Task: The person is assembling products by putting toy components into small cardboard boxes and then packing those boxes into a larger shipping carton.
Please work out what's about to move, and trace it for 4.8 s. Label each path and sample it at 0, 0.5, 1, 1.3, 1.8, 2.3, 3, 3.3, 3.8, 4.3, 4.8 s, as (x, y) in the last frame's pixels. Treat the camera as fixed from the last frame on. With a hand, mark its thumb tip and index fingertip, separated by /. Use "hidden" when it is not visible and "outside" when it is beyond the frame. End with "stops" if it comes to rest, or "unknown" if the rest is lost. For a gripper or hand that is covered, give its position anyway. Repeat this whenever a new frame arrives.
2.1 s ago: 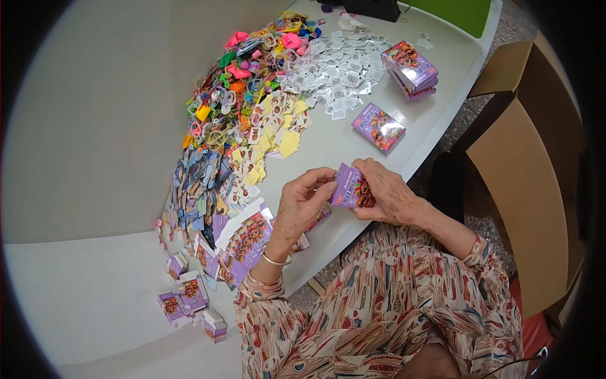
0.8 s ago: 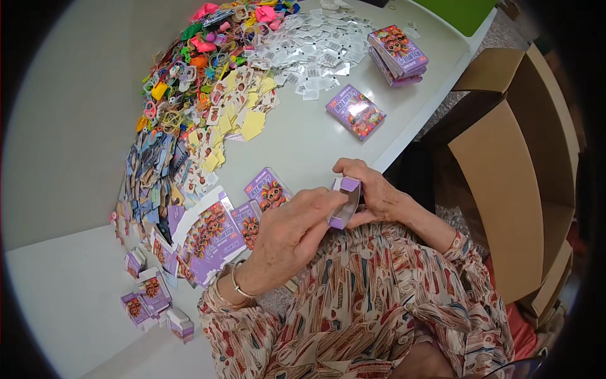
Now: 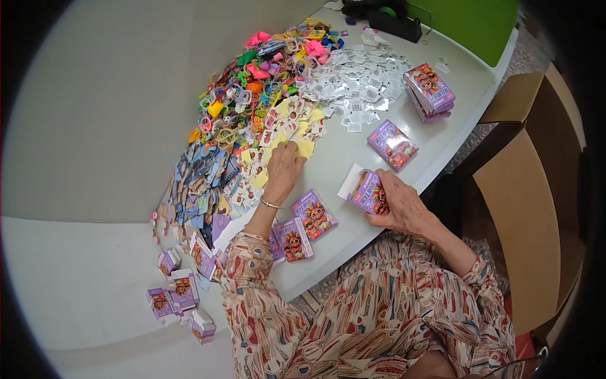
yellow-backed sticker card: (304, 148) (330, 161) (361, 170) hidden hidden hidden hidden hidden hidden hidden hidden
small silver packet: hidden hidden hidden hidden (338, 121) (341, 162) hidden hidden hidden hidden hidden
gold toy bracelet: hidden hidden hidden hidden hidden hidden hidden (228, 135) (225, 132) (213, 132) (220, 128)
left hand: (302, 159)/(296, 150) (317, 158)/(317, 157) (349, 167)/(350, 162) (351, 143)/(348, 140) (343, 127)/(331, 126) (343, 172)/(342, 162) (353, 183)/(359, 175) (320, 154)/(325, 146) (218, 132)/(214, 133) (215, 135)/(214, 135) (221, 139)/(217, 136)
right hand: (372, 214)/(377, 175) (368, 209)/(378, 172) (364, 208)/(378, 170) (366, 206)/(379, 170) (363, 207)/(377, 171) (364, 206)/(378, 169) (368, 210)/(376, 171) (368, 206)/(379, 165) (364, 203)/(377, 163) stops

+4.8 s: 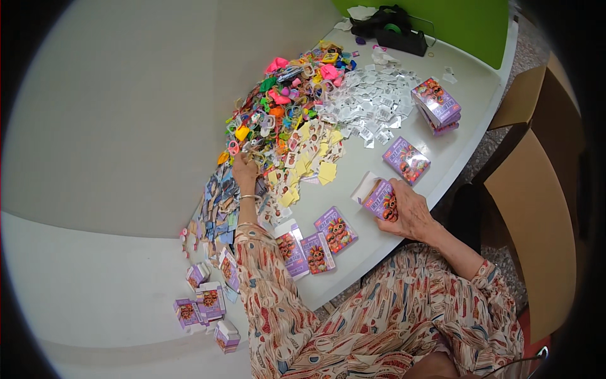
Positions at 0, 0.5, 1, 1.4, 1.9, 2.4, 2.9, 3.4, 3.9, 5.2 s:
small purple toy box: (381, 200) (383, 197) (387, 196) (389, 199) (393, 197) (392, 200) (394, 196) (391, 198) (392, 201) (400, 199)
gold toy bracelet: (249, 150) (283, 153) (350, 167) (377, 183) (389, 185) (380, 188) (386, 188) (365, 177) (387, 184) hidden
left hand: (251, 159)/(247, 156) (270, 143)/(274, 138) (330, 156)/(335, 151) (365, 171)/(370, 167) (372, 184)/(375, 178) (369, 184)/(370, 174) (371, 197)/(372, 187) (348, 174)/(349, 165) (366, 194)/(371, 186) (381, 207)/(379, 190)
right hand: (382, 220)/(391, 182) (382, 218)/(393, 182) (384, 219)/(396, 183) (385, 222)/(396, 181) (388, 221)/(399, 181) (387, 223)/(397, 180) (388, 217)/(403, 174) (389, 220)/(401, 179) (389, 222)/(400, 181) (390, 219)/(410, 174)

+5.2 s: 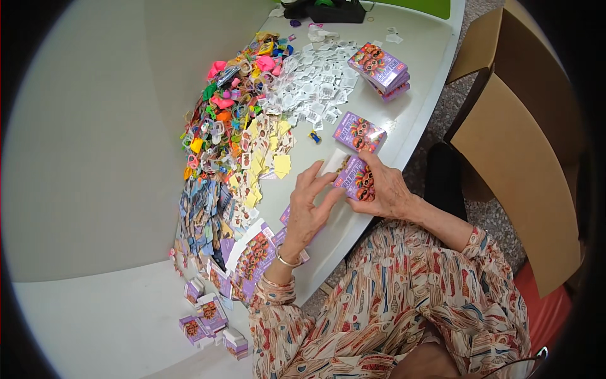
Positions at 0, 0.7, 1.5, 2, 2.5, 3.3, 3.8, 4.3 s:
small purple toy box: (356, 179) (356, 181) (356, 188) (359, 186) (362, 186) (362, 191) (361, 132) (361, 132)
small purple toy box: (286, 217) (286, 217) (286, 217) (286, 217) (286, 217) (286, 217) (303, 222) (321, 205)
left hand: (339, 191)/(332, 174) (343, 186)/(342, 170) (348, 185)/(347, 171) (339, 189)/(338, 173) (346, 189)/(344, 174) (356, 205)/(347, 180) (320, 238)/(288, 200) (339, 222)/(307, 183)
right hand: (352, 200)/(361, 150) (353, 202)/(356, 147) (360, 205)/(350, 164) (362, 202)/(356, 160) (366, 205)/(362, 157) (363, 209)/(361, 161) (346, 161)/(345, 115) (332, 210)/(331, 197)

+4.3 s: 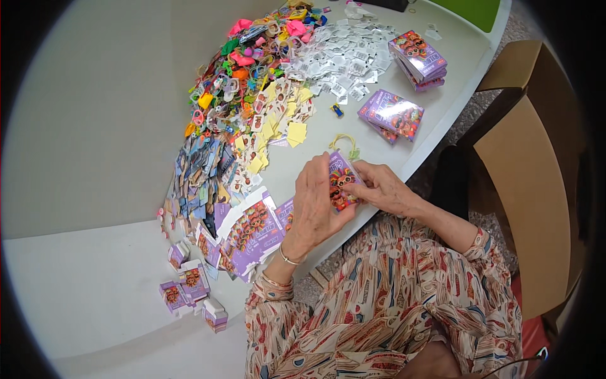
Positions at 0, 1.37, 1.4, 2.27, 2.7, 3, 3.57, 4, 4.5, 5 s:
small purple toy box: (342, 180) (356, 188) (356, 188) (349, 203) (351, 206) (347, 205) (377, 171) (379, 164) (368, 173) (367, 165)
yellow hair tie with green charm: (344, 146) (344, 146) (344, 146) (344, 146) (344, 146) (344, 146) (352, 149) (343, 140) (349, 150) (354, 159)
left hand: (350, 203)/(327, 154) (336, 188)/(339, 178) (336, 189)/(339, 178) (347, 215)/(349, 184) (351, 222)/(351, 190) (349, 222)/(348, 190) (348, 152)/(342, 132) (337, 149)/(340, 148) (357, 166)/(361, 156) (333, 134)/(335, 125)
right hand: (346, 189)/(345, 175) (368, 207)/(359, 165) (368, 209)/(359, 166) (377, 232)/(368, 182) (379, 236)/(370, 189) (377, 237)/(368, 188) (395, 198)/(401, 155) (390, 191)/(398, 148) (381, 197)/(384, 155) (374, 192)/(384, 152)

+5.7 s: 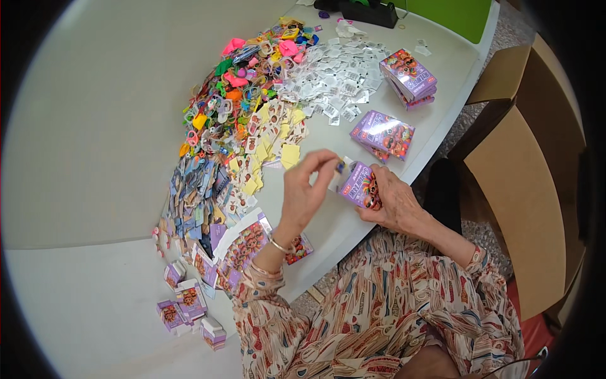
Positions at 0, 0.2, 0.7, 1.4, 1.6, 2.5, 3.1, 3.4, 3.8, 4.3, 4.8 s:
small purple toy box: (361, 187) (361, 188) (363, 190) (364, 192) (363, 195) (372, 203) (372, 126) (384, 133) stops
small purple toy box: (297, 247) (297, 247) (297, 247) (297, 247) (297, 247) (297, 247) (292, 243) (300, 223) (344, 204) (344, 213) (342, 216)
left hand: (333, 164)/(332, 155) (335, 177)/(338, 168) (348, 195)/(345, 179) (346, 186)/(346, 174) (345, 190)/(347, 176) (354, 204)/(357, 183) (309, 263)/(290, 221) (321, 239)/(289, 191) (346, 218)/(322, 175) (327, 206)/(329, 195) (329, 210)/(330, 202)
right hand: (364, 209)/(372, 170) (364, 211)/(371, 171) (357, 215)/(372, 158) (363, 214)/(371, 164) (363, 217)/(369, 169) (367, 222)/(369, 172) (374, 146)/(386, 97) (377, 155)/(399, 105) (352, 212)/(351, 187) (349, 231)/(347, 186) (354, 231)/(344, 190)

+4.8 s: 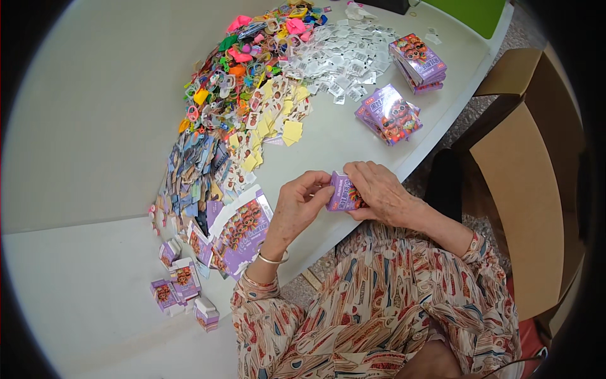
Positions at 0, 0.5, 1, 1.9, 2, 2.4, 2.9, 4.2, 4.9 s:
small purple toy box: (346, 192) (349, 201) (356, 214) (339, 179) (337, 180) (338, 171) (340, 174) (339, 179) (334, 173)
yellow-backed sticker card: hidden hidden hidden (285, 130) (279, 132) (307, 151) hidden hidden hidden
left hand: (330, 188)/(332, 181) (325, 199)/(329, 185) (337, 219)/(341, 190) (295, 136)/(284, 135) (284, 139)/(277, 140) (297, 153)/(293, 154) (327, 116)/(325, 109) (323, 171)/(325, 164) (219, 152)/(214, 148)
right hand: (355, 212)/(347, 169) (359, 222)/(350, 183) (364, 242)/(354, 190) (347, 197)/(350, 161) (343, 197)/(348, 160) (341, 192)/(349, 154) (341, 197)/(348, 156) (344, 196)/(347, 157) (340, 190)/(346, 150)

